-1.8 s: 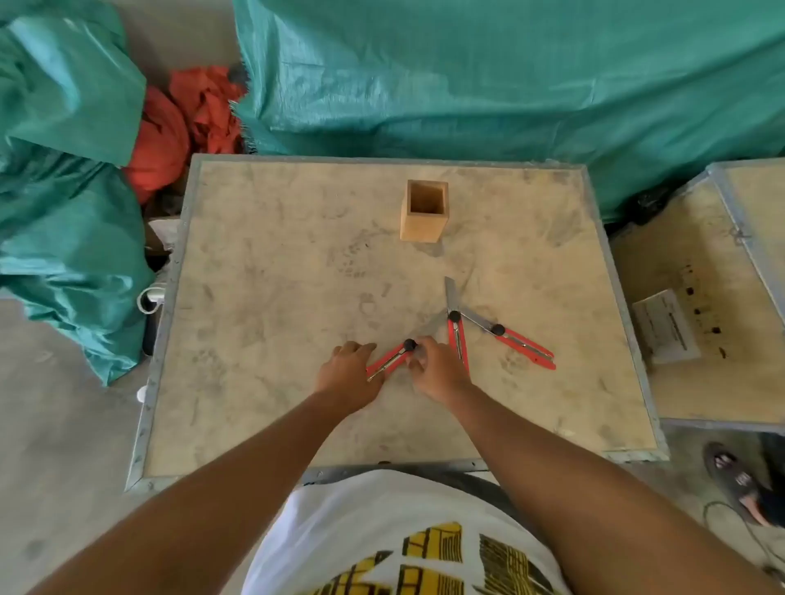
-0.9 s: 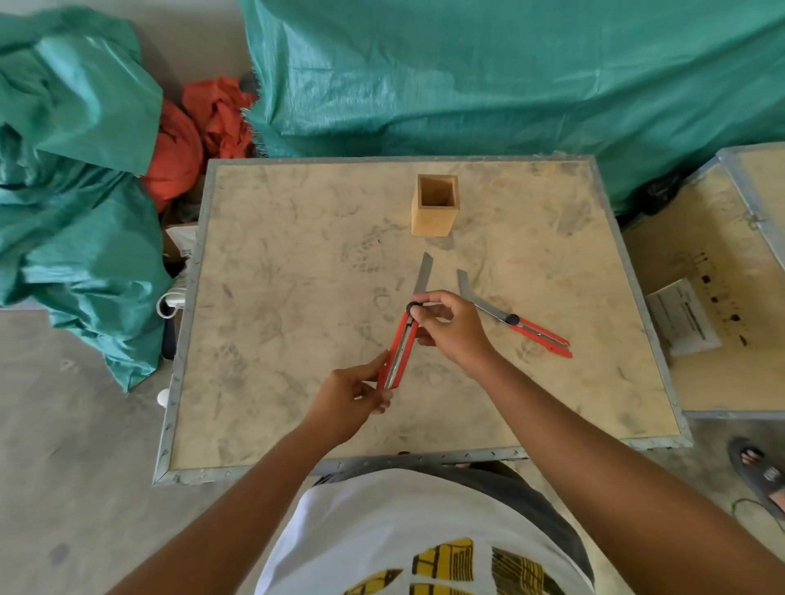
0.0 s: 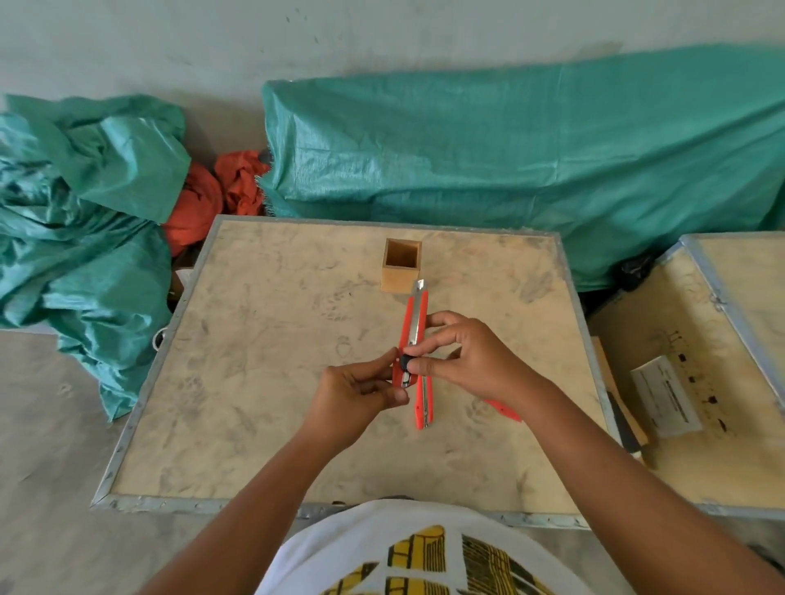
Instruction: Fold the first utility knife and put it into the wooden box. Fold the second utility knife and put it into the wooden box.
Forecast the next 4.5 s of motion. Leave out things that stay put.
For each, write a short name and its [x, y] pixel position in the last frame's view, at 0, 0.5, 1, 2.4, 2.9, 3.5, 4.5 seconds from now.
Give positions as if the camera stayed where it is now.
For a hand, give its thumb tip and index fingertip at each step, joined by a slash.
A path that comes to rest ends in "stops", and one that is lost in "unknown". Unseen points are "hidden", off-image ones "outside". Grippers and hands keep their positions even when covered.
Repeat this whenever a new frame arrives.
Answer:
red utility knife: [411, 334] [414, 310] [425, 291] [412, 259] [412, 247] stops
red utility knife: [424, 395] [424, 395] [424, 395] [424, 395] [424, 395] [420, 385] [427, 373]
left hand: [403, 399]/[397, 355] [413, 370]/[406, 325] [419, 336]/[415, 296] [409, 259]/[396, 239] [418, 302]/[398, 277] [432, 423]/[411, 396] [424, 414]/[420, 388]
right hand: [410, 363]/[403, 346] [417, 336]/[409, 315] [420, 303]/[426, 295] [422, 243]/[417, 233] [442, 308]/[434, 301] [429, 375]/[422, 356] [433, 349]/[430, 339]

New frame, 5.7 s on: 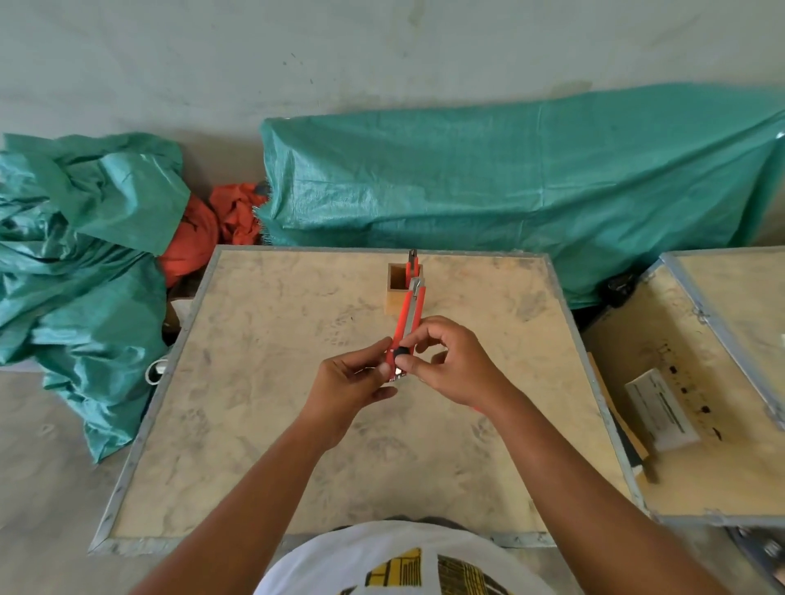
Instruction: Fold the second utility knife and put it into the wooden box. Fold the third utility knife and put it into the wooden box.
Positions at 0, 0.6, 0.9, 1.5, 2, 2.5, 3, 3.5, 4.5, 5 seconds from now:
red utility knife: [408, 325] [425, 310] [426, 277] [394, 271] stops
red utility knife: [488, 410] [488, 410] [488, 410] [488, 410] [488, 410] [488, 410] [490, 413] [486, 420] [439, 344] [438, 317]
left hand: [389, 369]/[392, 344] [405, 350]/[407, 326] [407, 308]/[411, 288] [396, 294]/[392, 274] [400, 293]/[389, 273] [427, 342]/[420, 326] [449, 396]/[449, 383] [453, 399]/[455, 385] [427, 387]/[431, 362] [426, 362]/[429, 336]
right hand: [398, 359]/[400, 346] [426, 321]/[420, 305] [429, 284]/[426, 262] [403, 273]/[394, 261] [416, 272]/[406, 257] [464, 352]/[454, 339] [479, 399]/[467, 390] [479, 400]/[468, 394] [446, 353]/[441, 343] [437, 353]/[435, 335]

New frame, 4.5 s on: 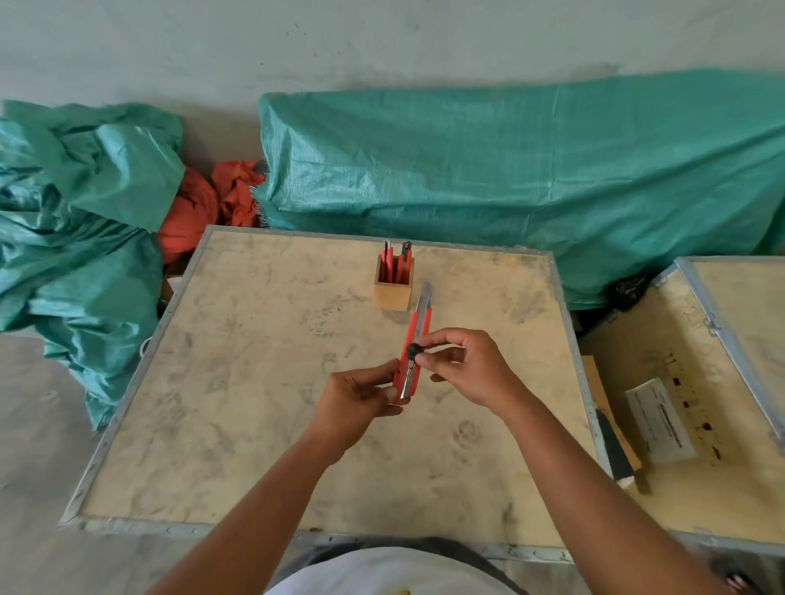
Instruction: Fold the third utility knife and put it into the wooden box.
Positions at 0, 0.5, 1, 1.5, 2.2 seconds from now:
red utility knife: [415, 347] [412, 320] [420, 313] [430, 301] [416, 241]
left hand: [395, 393]/[402, 366] [392, 369]/[398, 340] [397, 366]/[404, 336] [405, 352]/[411, 324] [397, 279]/[387, 252]
right hand: [418, 358]/[415, 346] [405, 359]/[404, 340] [407, 351]/[419, 337] [428, 318]/[428, 299] [421, 249]/[418, 236]

